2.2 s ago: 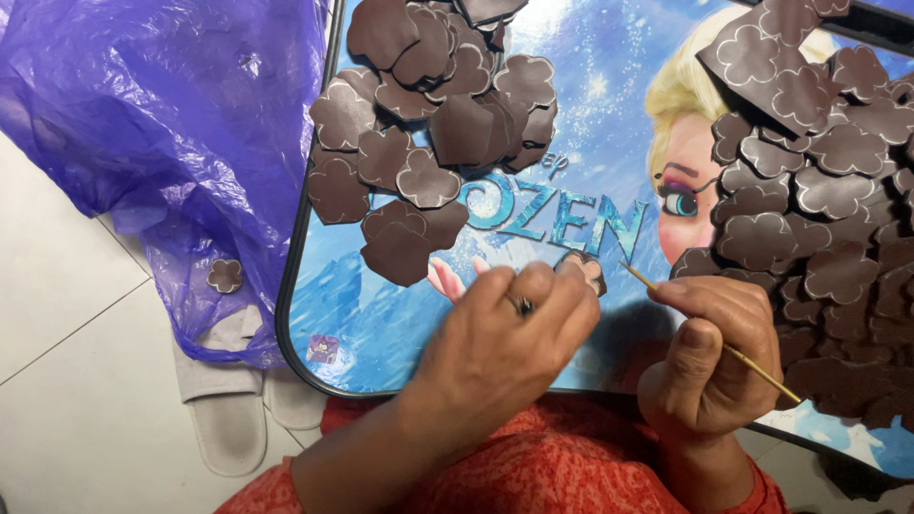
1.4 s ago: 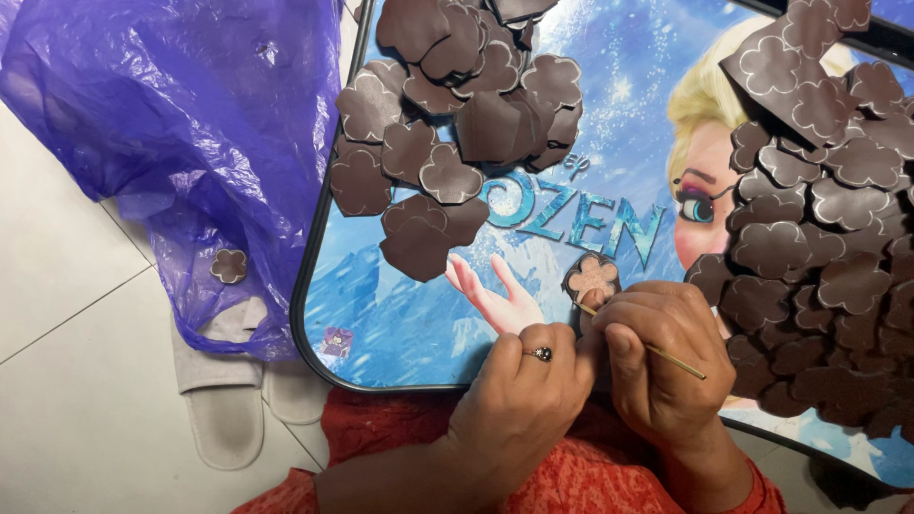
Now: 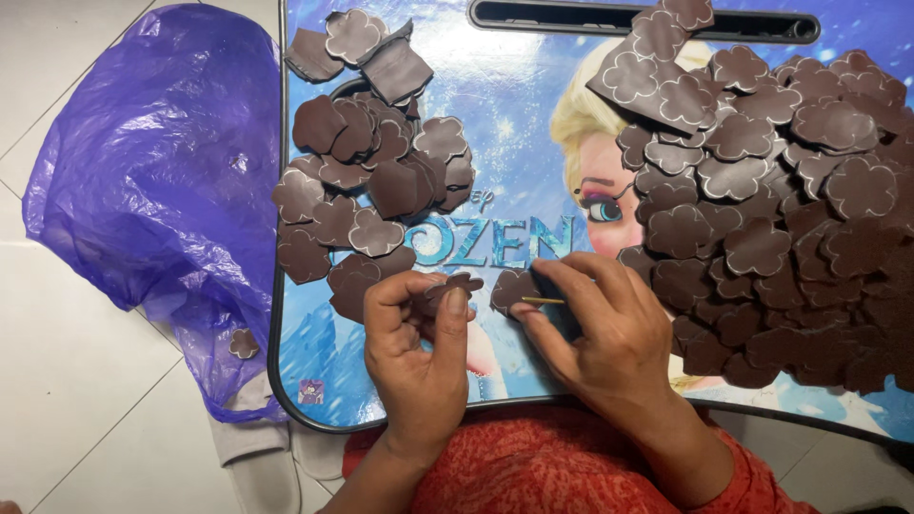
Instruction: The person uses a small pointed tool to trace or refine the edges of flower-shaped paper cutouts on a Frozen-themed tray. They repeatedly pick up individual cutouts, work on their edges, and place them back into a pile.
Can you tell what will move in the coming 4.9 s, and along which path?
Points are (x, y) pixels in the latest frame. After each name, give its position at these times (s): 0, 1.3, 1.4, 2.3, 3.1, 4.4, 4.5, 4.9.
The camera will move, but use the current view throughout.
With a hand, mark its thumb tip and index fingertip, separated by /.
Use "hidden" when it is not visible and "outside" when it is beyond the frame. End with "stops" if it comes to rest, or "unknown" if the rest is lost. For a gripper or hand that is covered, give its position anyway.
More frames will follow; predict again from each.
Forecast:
thin gold tracing tool: (557, 301) outside outside (632, 306) (608, 312) (611, 286) (609, 283) (583, 299)
tan flower template: (457, 284) (516, 303) (520, 302) (551, 329) (538, 322) (539, 325) (538, 319) (512, 330)
brown flower cutout: (514, 293) (869, 323) (860, 322) hidden hidden hidden hidden hidden
left hand: (458, 299)/(435, 283) (505, 310)/(494, 284) (509, 310)/(498, 284) (543, 341)/(542, 324) (478, 157)/(448, 141) (513, 367)/(489, 316) stops
right hand: (527, 306)/(541, 265) (904, 312)/outside (897, 322)/outside (570, 326)/(576, 297) (551, 331)/(556, 312) (563, 319)/(562, 299) (560, 314)/(562, 293) (536, 326)/(538, 308)

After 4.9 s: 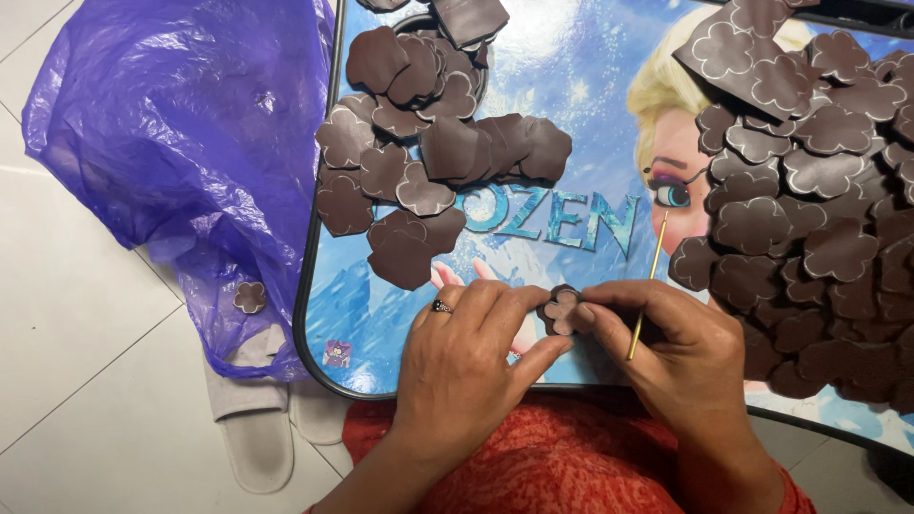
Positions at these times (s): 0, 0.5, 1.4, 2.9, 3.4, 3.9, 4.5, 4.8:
thin gold tracing tool: (647, 286) (642, 287) (654, 288) (651, 304) (651, 303) (676, 290) (658, 291) (656, 291)
left hand: (562, 347)/(540, 295) (555, 350)/(540, 299) (560, 330)/(545, 299) (533, 320)/(538, 293) (556, 330)/(543, 296) stops
right hand: (589, 309)/(594, 291) (582, 304)/(591, 294) (599, 304)/(607, 286) (585, 341)/(595, 298) (584, 345)/(594, 297) (598, 329)/(619, 297) (588, 332)/(599, 297) (590, 334)/(599, 296)

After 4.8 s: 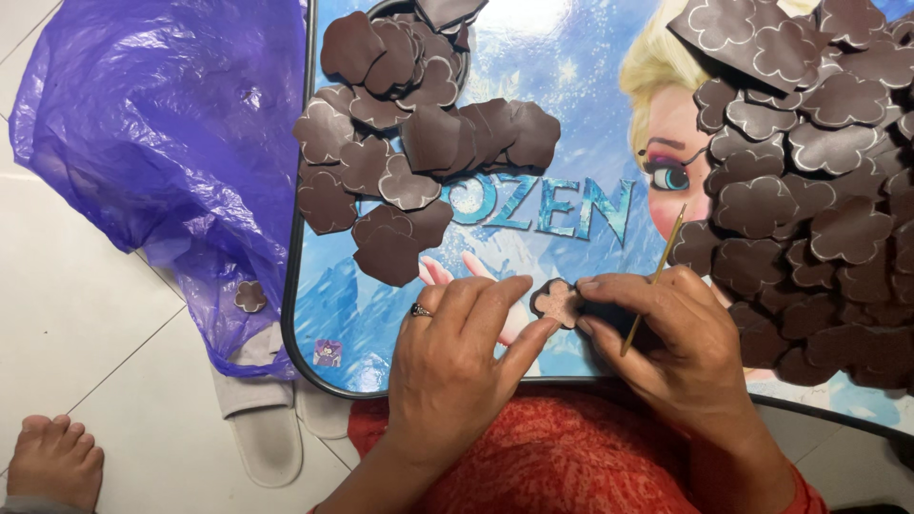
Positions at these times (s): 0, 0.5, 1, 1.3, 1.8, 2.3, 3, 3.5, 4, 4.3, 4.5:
thin gold tracing tool: (653, 280) (651, 282) (652, 282) (652, 282) (653, 282) (666, 275) (726, 268) (659, 282) (643, 278) stops
tan flower template: (557, 304) (556, 305) (556, 305) (558, 303) (557, 303) (559, 300) (627, 278) (571, 301) stops
brown flower cutout: (553, 303) (556, 303) (556, 305) (556, 303) (557, 303) (559, 299) (565, 298) stops
left hand: (551, 328)/(525, 286) (549, 327)/(525, 302) (551, 340)/(528, 298) (549, 334)/(526, 297) (545, 331)/(529, 294) (550, 331)/(528, 291) (552, 335)/(541, 287) (545, 330)/(543, 275) (547, 333)/(539, 287) stops
right hand: (586, 326)/(593, 287) (580, 333)/(591, 284) (577, 331)/(592, 283) (583, 326)/(591, 282) (583, 326)/(595, 285) (581, 328)/(601, 278) (644, 307)/(673, 249) (596, 326)/(600, 270) (595, 323)/(582, 265) (598, 321)/(583, 263) (596, 316)/(588, 260)

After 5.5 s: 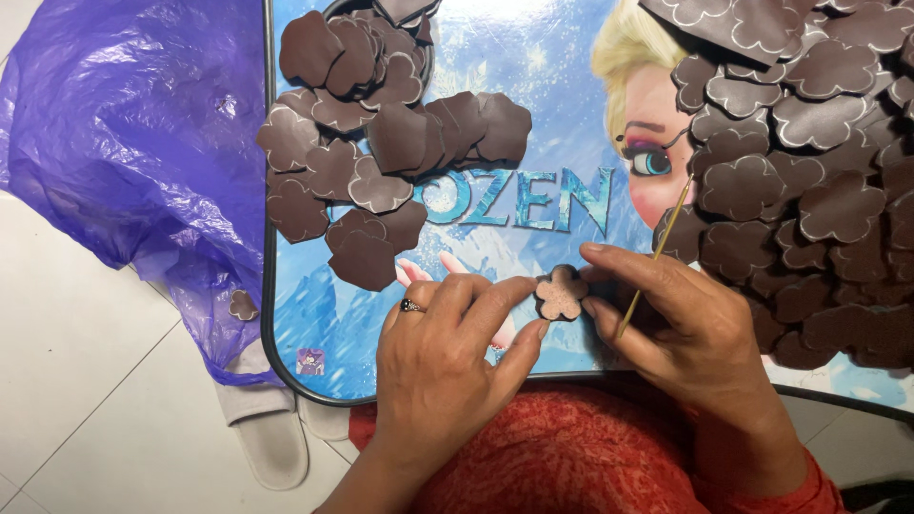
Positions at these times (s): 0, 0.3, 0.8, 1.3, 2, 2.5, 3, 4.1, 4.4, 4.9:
thin gold tracing tool: (653, 258) (653, 258) (649, 257) (648, 258) (706, 250) (694, 294) (615, 335) (594, 332) (592, 330) (587, 310)
left hand: (539, 326)/(525, 286) (536, 328)/(530, 277) (538, 321)/(530, 278) (541, 319)/(529, 272) (534, 327)/(559, 291) (517, 341)/(556, 289) (532, 369)/(539, 308) (540, 357)/(537, 304) stops
right hand: (590, 310)/(593, 245) (585, 322)/(590, 251) (583, 321)/(587, 250) (583, 323)/(586, 252) (659, 279)/(660, 225) (707, 314)/(680, 275) (596, 325)/(593, 314) (576, 319)/(580, 314) (571, 319)/(576, 310) (567, 294)/(573, 288)

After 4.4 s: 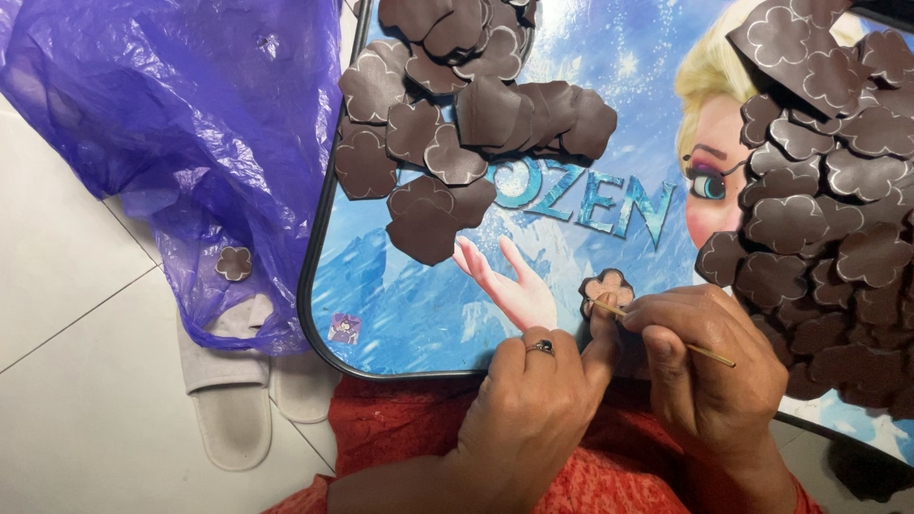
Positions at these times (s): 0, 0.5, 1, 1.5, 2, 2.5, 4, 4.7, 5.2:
thin gold tracing tool: (663, 331) (663, 311) (679, 323) (678, 310) (694, 308) (697, 320) (713, 334) (696, 361) (698, 354)
left hand: (582, 356)/(588, 302) (582, 351)/(592, 297) (579, 361)/(591, 302) (584, 352)/(594, 299) (583, 350)/(597, 296) (583, 346)/(613, 280) (580, 354)/(620, 286) (623, 316)/(628, 285) (626, 313)/(630, 291)
right hand: (646, 317)/(643, 311) (647, 293)/(646, 289) (670, 309)/(657, 307) (670, 295)/(662, 296) (679, 288)/(671, 290) (685, 305)/(676, 306) (702, 317)/(694, 318) (683, 346)/(675, 345) (686, 338)/(676, 336)

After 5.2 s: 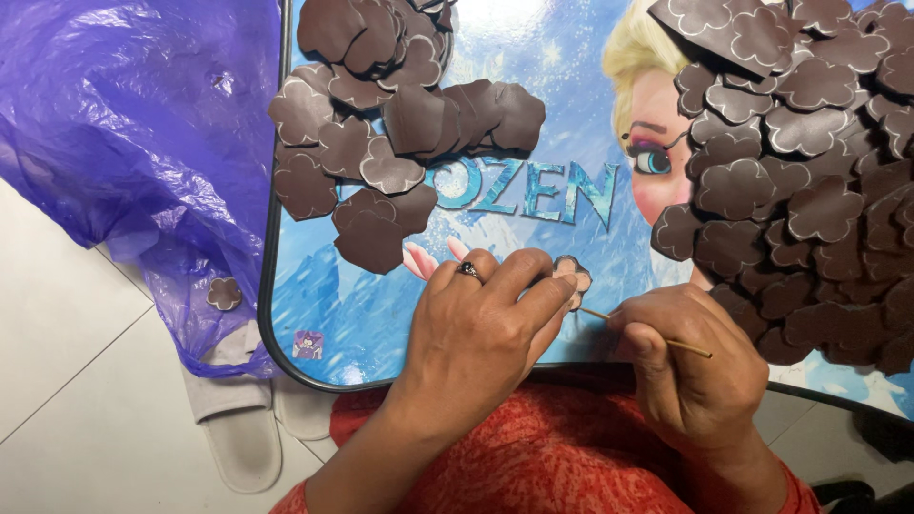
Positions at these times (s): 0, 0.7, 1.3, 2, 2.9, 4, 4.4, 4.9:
thin gold tracing tool: (644, 331) (623, 335) (622, 334) (611, 341) (628, 296) (651, 294) (658, 306) (746, 348)
left hand: (573, 299)/(572, 276) (566, 297)/(558, 285) (560, 295)/(562, 279) (542, 355)/(538, 312) (552, 357)/(554, 286) (556, 350)/(562, 279) (547, 354)/(565, 275) (580, 308)/(571, 240)
right hand: (629, 317)/(625, 316) (606, 322)/(605, 319) (604, 321)/(603, 318) (599, 328)/(597, 320) (624, 282)/(611, 284) (641, 275)/(630, 281) (643, 291)/(640, 293) (721, 315)/(690, 320)

